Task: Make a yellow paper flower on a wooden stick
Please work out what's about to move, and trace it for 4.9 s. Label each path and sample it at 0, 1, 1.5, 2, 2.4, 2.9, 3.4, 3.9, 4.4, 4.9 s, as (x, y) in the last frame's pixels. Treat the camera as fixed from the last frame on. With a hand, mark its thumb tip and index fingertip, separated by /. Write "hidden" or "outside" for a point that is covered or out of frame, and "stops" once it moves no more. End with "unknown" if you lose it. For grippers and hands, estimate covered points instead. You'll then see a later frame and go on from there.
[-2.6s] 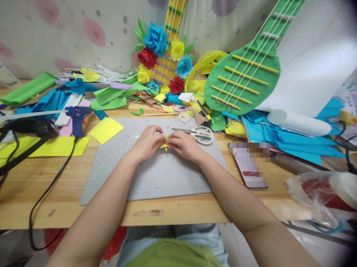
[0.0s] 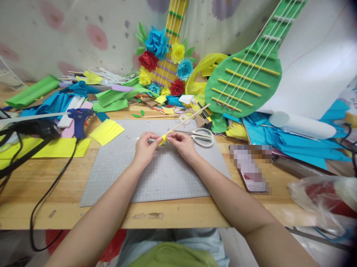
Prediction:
thin wooden stick: (183, 122) (181, 121) (182, 124) (174, 130) (168, 134) (177, 139) (187, 144) (197, 149) stops
left hand: (160, 138)/(159, 139) (161, 138)/(159, 139) (161, 138)/(160, 139) (163, 142)/(162, 142) (164, 145)/(162, 145) (162, 145)/(161, 145) (164, 145)/(162, 145) (167, 142)/(161, 138) (164, 141)/(161, 143) (162, 141)/(160, 141)
right hand: (167, 138)/(167, 138) (166, 138)/(166, 138) (168, 136)/(167, 137) (169, 141)/(168, 139) (167, 145)/(168, 144) (168, 145)/(167, 145) (168, 144)/(167, 145) (169, 137)/(167, 138) stops

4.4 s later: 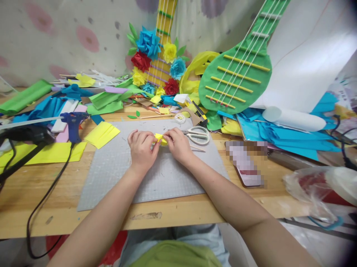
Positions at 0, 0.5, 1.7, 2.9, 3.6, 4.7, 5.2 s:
yellow paper flower: (159, 138) (157, 136) (159, 146) (160, 146) (162, 139) (160, 138) (158, 137)
right hand: (165, 136)/(163, 138) (163, 138)/(161, 140) (162, 146)/(162, 146) (163, 145)/(162, 146) (169, 139)/(163, 139) (166, 138)/(163, 137) (165, 140)/(160, 139)

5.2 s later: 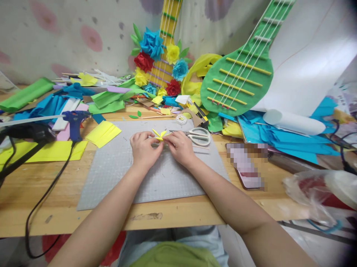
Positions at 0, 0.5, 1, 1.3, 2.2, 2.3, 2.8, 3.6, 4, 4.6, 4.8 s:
yellow paper flower: (160, 137) (160, 141) (160, 139) (161, 141) (161, 142) (162, 142) (162, 141) (160, 142) stops
thin wooden stick: (195, 152) (180, 137) (185, 122) (182, 119) (179, 124) (178, 125) (178, 127) hidden hidden hidden hidden

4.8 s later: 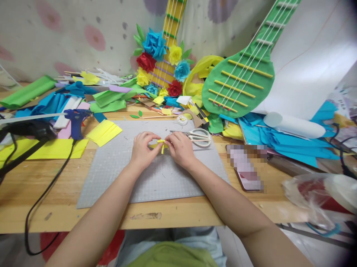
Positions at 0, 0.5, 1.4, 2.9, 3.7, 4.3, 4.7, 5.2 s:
yellow paper flower: (161, 144) (159, 138) (148, 136) (135, 129) stops
thin wooden stick: hidden hidden (178, 146) (148, 154) (144, 157) (144, 159) (141, 160) (147, 153)
black and yellow utility knife: (200, 115) (200, 115) (200, 115) hidden (199, 106) (182, 132) (177, 133) (173, 141)
left hand: (162, 143)/(160, 139) (160, 143)/(156, 141) (138, 137)/(143, 133) (156, 135)/(160, 136) (154, 140)/(158, 137) (153, 142)/(157, 139) (152, 140)/(155, 141) (159, 147)/(160, 144)
right hand: (165, 141)/(165, 143) (168, 140)/(162, 136) (170, 142)/(168, 142) (195, 111)/(197, 108) (202, 113)/(206, 108) (180, 131)/(178, 128) (176, 141)/(177, 136) (178, 148)/(175, 140)

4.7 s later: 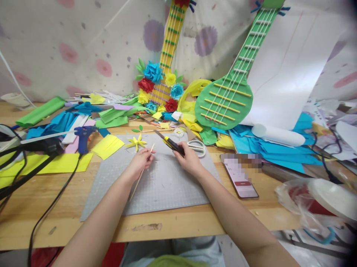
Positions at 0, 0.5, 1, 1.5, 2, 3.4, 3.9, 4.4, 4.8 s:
thin wooden stick: (143, 171) (148, 164) (152, 156) (150, 156) stops
black and yellow utility knife: (175, 145) (171, 152) (166, 159) (166, 157) (164, 160) (164, 159) (163, 161) (163, 158) (163, 161)
left hand: (153, 152)/(155, 153) (159, 159)/(160, 155) (156, 157)/(153, 165) (156, 154)/(149, 167) (157, 159)/(153, 166) (155, 155)/(146, 168) (153, 158)/(148, 166) (153, 154)/(144, 168) (154, 156)/(149, 166)
right hand: (175, 152)/(175, 148) (176, 160)/(173, 152) (169, 163)/(170, 160) (170, 162)/(171, 158) (168, 165)/(168, 160) (168, 164)/(169, 158) (166, 166)/(167, 161) (167, 164)/(170, 158) (167, 165)/(168, 160)

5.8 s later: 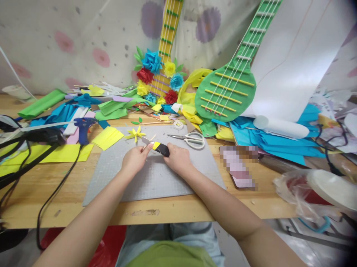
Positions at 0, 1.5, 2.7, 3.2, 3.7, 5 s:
thin wooden stick: (146, 147) (151, 148) (152, 150) (150, 152) (147, 158) (144, 162)
left hand: (152, 145)/(144, 158) (157, 149)/(155, 154) (155, 149)/(154, 156) (156, 152)/(155, 155) (157, 155)/(152, 159) (147, 166)/(146, 170)

